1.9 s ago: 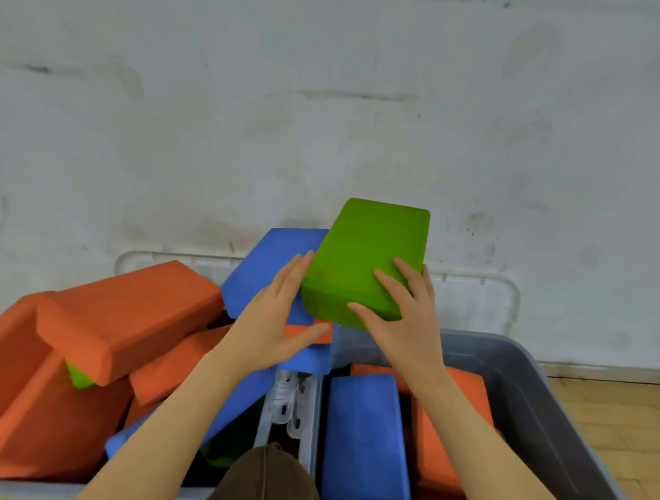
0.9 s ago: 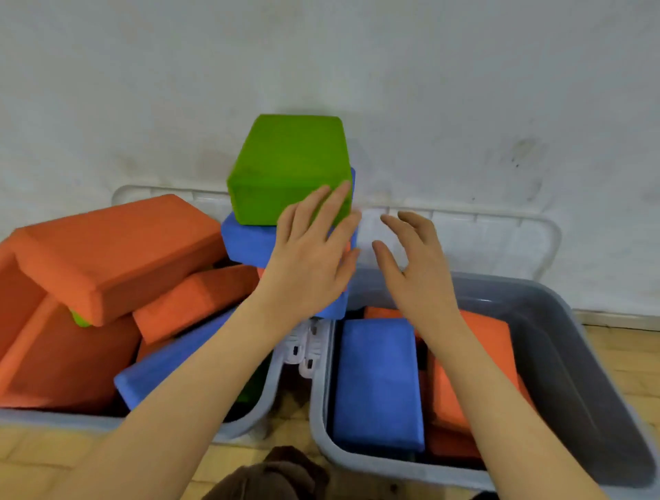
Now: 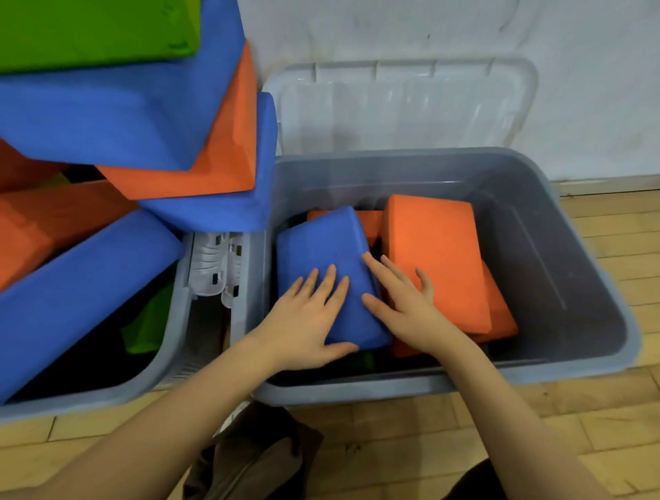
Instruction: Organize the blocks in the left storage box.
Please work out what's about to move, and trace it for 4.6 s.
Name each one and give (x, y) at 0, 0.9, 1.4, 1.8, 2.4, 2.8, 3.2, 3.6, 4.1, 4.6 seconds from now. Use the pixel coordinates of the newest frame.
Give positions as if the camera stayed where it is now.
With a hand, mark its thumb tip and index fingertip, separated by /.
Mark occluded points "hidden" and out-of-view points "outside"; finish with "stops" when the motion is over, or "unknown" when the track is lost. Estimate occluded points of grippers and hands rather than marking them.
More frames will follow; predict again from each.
blue foam block: (330, 273) (350, 229) (364, 196) (399, 171) (465, 224) (475, 223) (460, 216) (469, 226) (439, 235) (439, 235)
orange foam block: (437, 263) (472, 249) (453, 216) (497, 167) (653, 247) outside outside outside (555, 217) (503, 244)
left hand: (360, 340)/(345, 269) (363, 267)/(346, 204) (387, 225)/(366, 179) (411, 208)/(398, 152) (477, 276)/(517, 232) (498, 288)/(534, 207) (492, 295)/(520, 215) (537, 279)/(534, 223) (586, 254)/(546, 194) (498, 297)/(482, 253)
right hand: (365, 294)/(360, 255) (436, 250)/(443, 208) (408, 255)/(454, 182) (462, 192)/(535, 120) (635, 246)/outside outside outside outside (593, 277)/(650, 195) (539, 266)/(516, 251)

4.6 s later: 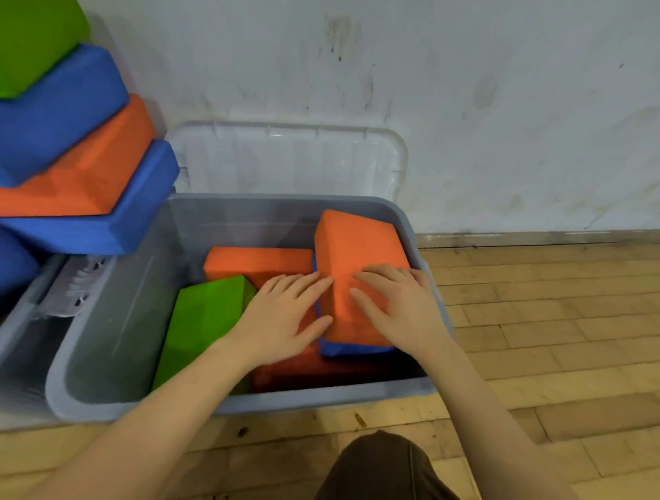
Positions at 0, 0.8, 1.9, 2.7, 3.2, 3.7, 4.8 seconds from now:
green foam block: (203, 330) (212, 346) (210, 343) (204, 319) (198, 315) (186, 304) (166, 286)
orange foam block: (258, 264) (258, 264) (254, 257) (249, 256) (248, 254) (239, 248) (196, 243)
left hand: (328, 318)/(327, 280) (221, 296)/(221, 274) (246, 307)/(222, 271) (207, 277)/(184, 253) (201, 275)/(187, 239) (191, 269)/(186, 242) (211, 316)/(185, 264)
right hand: (353, 288)/(350, 277) (232, 302)/(246, 278) (253, 273)/(260, 242) (252, 267)/(249, 243) (230, 267)/(232, 234) (236, 252)/(238, 233) (211, 261)/(211, 226)

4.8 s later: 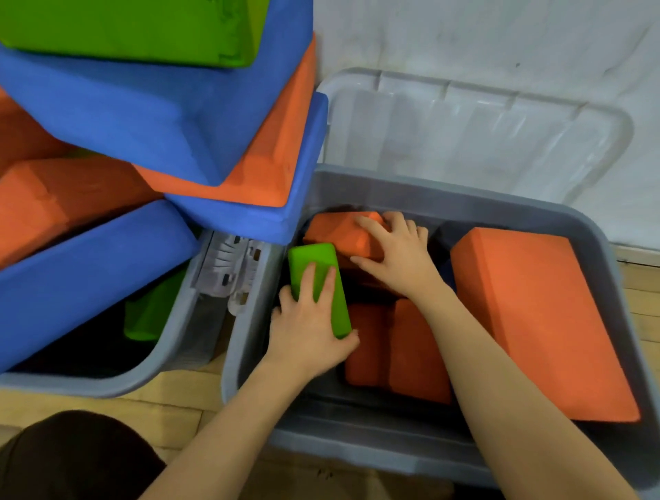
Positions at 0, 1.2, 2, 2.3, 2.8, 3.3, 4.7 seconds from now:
green foam block: (318, 287) (326, 232) (338, 315) (338, 315) (338, 315) (338, 315) (326, 244)
orange foam block: (351, 239) (410, 226) (509, 373) (413, 473) (297, 402) (299, 376) (304, 360)
left hand: (361, 329)/(334, 261) (351, 263)/(348, 230) (426, 285)/(416, 201) (340, 310)/(326, 226) (298, 326)/(279, 271) (345, 319)/(308, 240) (344, 325)/(305, 264)
right hand: (354, 255)/(358, 212) (399, 258)/(446, 226) (405, 372)/(475, 279) (330, 451)/(397, 298) (317, 392)/(322, 332) (353, 276)/(346, 248) (313, 228)/(347, 199)

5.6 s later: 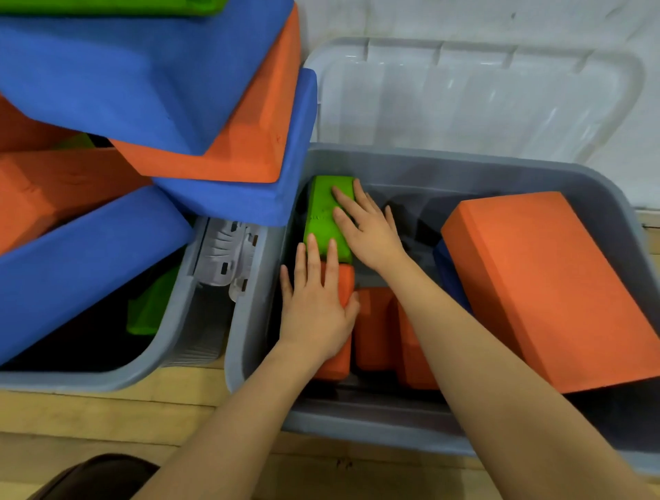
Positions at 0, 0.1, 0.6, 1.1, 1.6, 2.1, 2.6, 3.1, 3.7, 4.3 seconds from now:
blue foam block: (451, 274) (451, 274) (451, 274) (451, 274) (451, 274) (451, 274) (451, 274) (526, 305) (537, 305) (522, 317)
orange foam block: (549, 289) (549, 289) (549, 289) (531, 283) (491, 235) (370, 252) (441, 218) (363, 243) (381, 262) (472, 132)
left hand: (358, 291)/(327, 239) (356, 291)/(331, 237) (364, 292)/(344, 244) (577, 407)/(530, 293) (544, 348)/(514, 261) (392, 352)/(359, 275) (487, 320)/(449, 234) (373, 355)/(377, 297) (419, 348)/(402, 272) (651, 287)/(513, 132)
right hand: (335, 209)/(332, 186) (342, 212)/(338, 188) (440, 281)/(429, 250) (586, 352)/(603, 289) (551, 335)/(546, 265) (410, 346)/(408, 269) (499, 295)/(506, 243) (462, 331)/(479, 276) (483, 325)/(486, 282) (537, 325)/(604, 212)

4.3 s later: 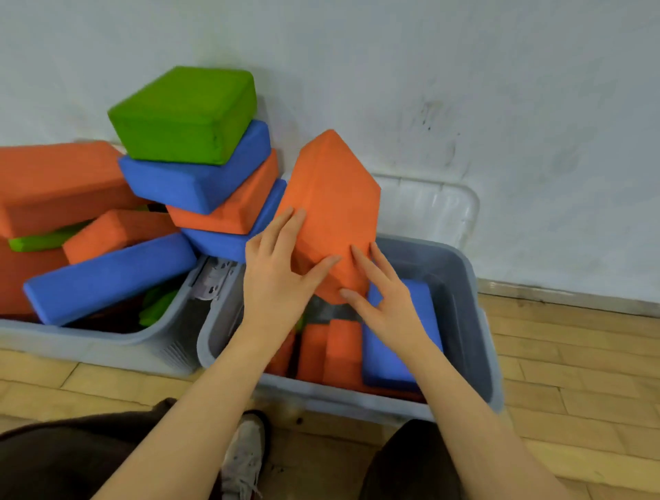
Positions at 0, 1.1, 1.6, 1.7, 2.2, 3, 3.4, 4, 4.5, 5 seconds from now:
blue foam block: (402, 335) (402, 335) (402, 335) (402, 335) (406, 320) (401, 289) (397, 288) (401, 295) (412, 293) (413, 281)
orange foam block: (330, 214) (168, 64) (163, 102) hidden hidden hidden hidden hidden hidden hidden
orange foam block: (344, 355) (344, 355) (344, 355) (344, 355) (358, 340) (365, 302) (354, 284) (346, 261) (340, 273) (334, 280)
left hand: (339, 257)/(302, 210) (162, 87)/(137, 47) (309, 275)/(311, 267) (321, 301)/(321, 294) (356, 317)/(351, 295) (365, 282)/(358, 259) (367, 285)/(364, 264) (350, 283)/(359, 262) (342, 295)/(343, 272) (383, 274)/(393, 249)
right hand: (339, 292)/(357, 243) (190, 90)/(193, 49) (334, 283)/(338, 275) (345, 313)/(354, 302) (377, 315)/(391, 301) (398, 294)/(404, 281) (378, 314)/(413, 268) (395, 289)/(422, 257) (409, 284)/(410, 273) (406, 278)/(415, 261)

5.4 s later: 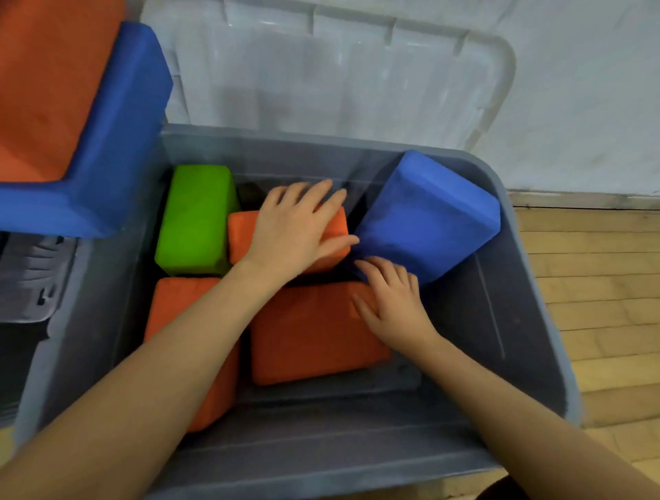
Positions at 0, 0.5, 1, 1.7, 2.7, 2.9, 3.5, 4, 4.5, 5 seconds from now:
blue foam block: (428, 219) (428, 219) (428, 219) (428, 219) (428, 219) (428, 219) (387, 259) (367, 292) (369, 317) (344, 346)
orange foam block: (289, 239) (294, 221) (287, 224) (299, 231) stops
orange foam block: (318, 332) (319, 330) (323, 346) (337, 354) (316, 348) (301, 324) (273, 316) (274, 314) (277, 315) (255, 343)
left hand: (349, 236)/(335, 199) (281, 238)/(293, 202) (285, 236)/(293, 195) (284, 274)/(282, 236) (308, 355)/(299, 275) (323, 348)/(306, 287) (295, 325)/(278, 268) (298, 323)/(289, 270) (308, 336)/(303, 268) (280, 366)/(260, 319)
right hand: (354, 294)/(357, 263) (280, 336)/(274, 288) (272, 344)/(270, 296) (297, 343)/(304, 308) (337, 340)/(328, 279) (353, 330)/(344, 274) (367, 265)/(392, 211) (358, 311)/(360, 254) (365, 336)/(356, 272) (321, 333)/(353, 278)

